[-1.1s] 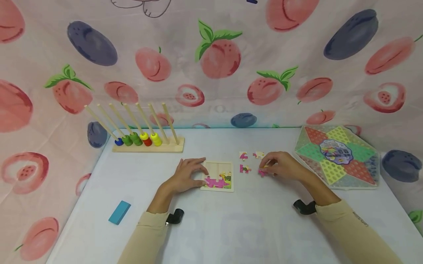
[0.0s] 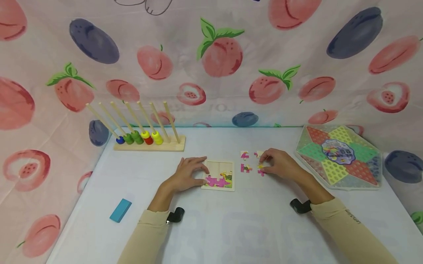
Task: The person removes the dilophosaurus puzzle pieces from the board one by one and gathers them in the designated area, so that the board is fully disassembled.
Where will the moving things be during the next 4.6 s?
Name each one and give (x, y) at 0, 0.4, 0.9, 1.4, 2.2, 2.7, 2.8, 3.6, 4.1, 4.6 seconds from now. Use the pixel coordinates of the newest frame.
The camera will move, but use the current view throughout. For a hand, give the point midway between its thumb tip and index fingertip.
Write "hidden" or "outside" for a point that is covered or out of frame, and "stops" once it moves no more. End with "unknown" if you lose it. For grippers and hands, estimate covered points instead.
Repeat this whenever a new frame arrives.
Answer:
yellow and green puzzle piece: (227, 175) (227, 175) (227, 175) (227, 175) (227, 176) (227, 174) (227, 174) (227, 174) (234, 166) (265, 157)
right hand: (262, 167) (260, 166) (240, 166) (224, 177) (225, 178) (224, 177) (225, 177) (226, 178) (233, 170) (264, 161)

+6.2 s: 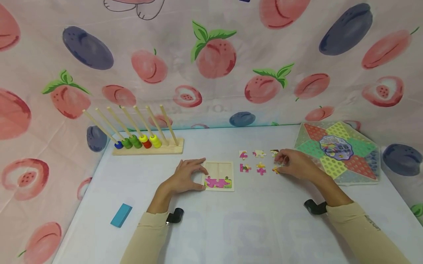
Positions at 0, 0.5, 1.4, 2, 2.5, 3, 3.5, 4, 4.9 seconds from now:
pink corner puzzle piece with green edge: (210, 182) (210, 182) (210, 182) (210, 182) (210, 182) (212, 181) (211, 182) (234, 175) (247, 188)
right hand: (277, 166) (262, 160) (216, 178) (212, 183) (212, 184) (212, 185) (211, 181) (233, 174) (246, 186)

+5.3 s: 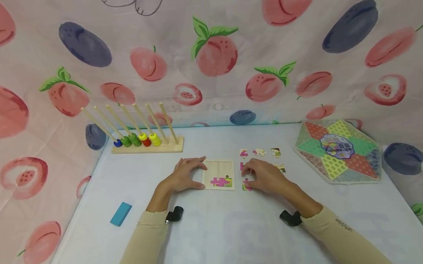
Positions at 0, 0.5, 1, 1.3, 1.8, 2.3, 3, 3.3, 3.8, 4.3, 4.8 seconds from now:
mostly pink puzzle piece: (219, 182) (219, 182) (219, 182) (219, 182) (219, 182) (220, 183) (220, 182) (220, 183) (222, 180) (236, 168) (268, 173)
right hand: (245, 182) (240, 178) (225, 174) (220, 176) (218, 182) (218, 183) (219, 184) (221, 184) (220, 183) (232, 173) (263, 178)

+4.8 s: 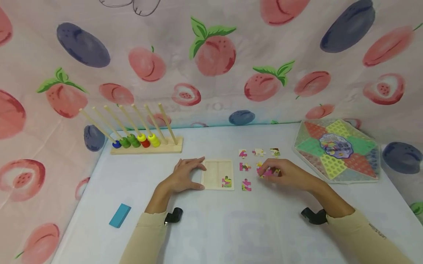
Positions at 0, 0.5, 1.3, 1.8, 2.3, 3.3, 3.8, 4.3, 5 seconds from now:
mostly pink puzzle piece: (267, 173) (267, 187) stops
right hand: (262, 178) (265, 189) (263, 188) (264, 188) (263, 185) (226, 177) (225, 185) stops

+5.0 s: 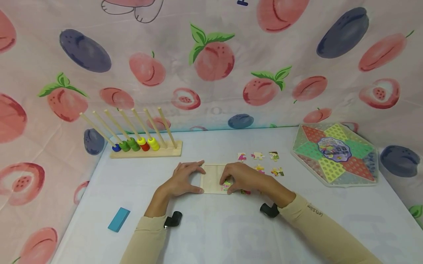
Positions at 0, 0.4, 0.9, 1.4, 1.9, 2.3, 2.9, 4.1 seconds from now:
green and pink corner puzzle piece: (227, 185) (228, 184) (228, 180) (254, 169) (285, 177) (285, 185) (285, 187) hidden
right hand: (225, 190) (224, 190) (225, 186) (253, 173) (281, 181) (283, 187) (283, 187) unknown

